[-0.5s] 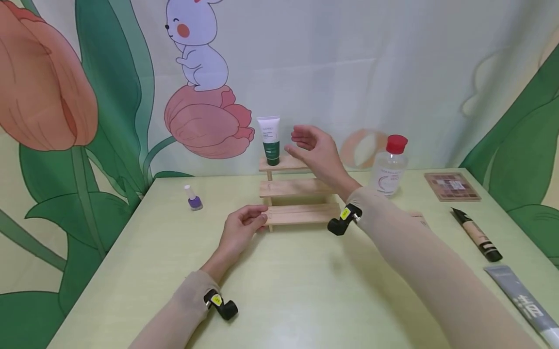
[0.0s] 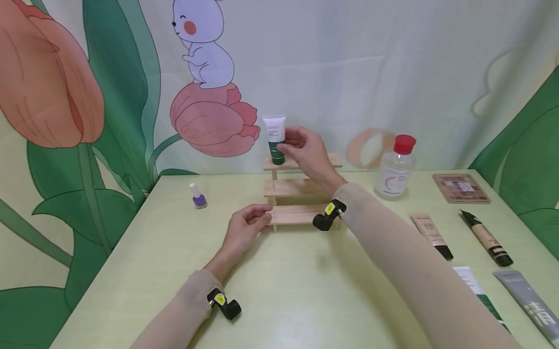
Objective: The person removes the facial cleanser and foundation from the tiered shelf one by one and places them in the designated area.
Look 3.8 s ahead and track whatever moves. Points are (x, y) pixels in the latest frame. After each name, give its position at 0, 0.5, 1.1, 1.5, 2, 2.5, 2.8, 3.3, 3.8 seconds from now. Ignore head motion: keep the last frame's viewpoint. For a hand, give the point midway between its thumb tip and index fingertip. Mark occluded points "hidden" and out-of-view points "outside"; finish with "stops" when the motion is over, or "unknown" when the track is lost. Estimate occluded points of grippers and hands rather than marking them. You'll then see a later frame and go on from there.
white and green facial cleanser tube: (276, 140) (276, 141) (324, 129) (362, 146) (407, 182) (418, 249) (421, 280) (421, 303) (425, 305)
right hand: (280, 141) (278, 142) (322, 133) (358, 146) (399, 180) (408, 235) (410, 264) (407, 279) (416, 280)

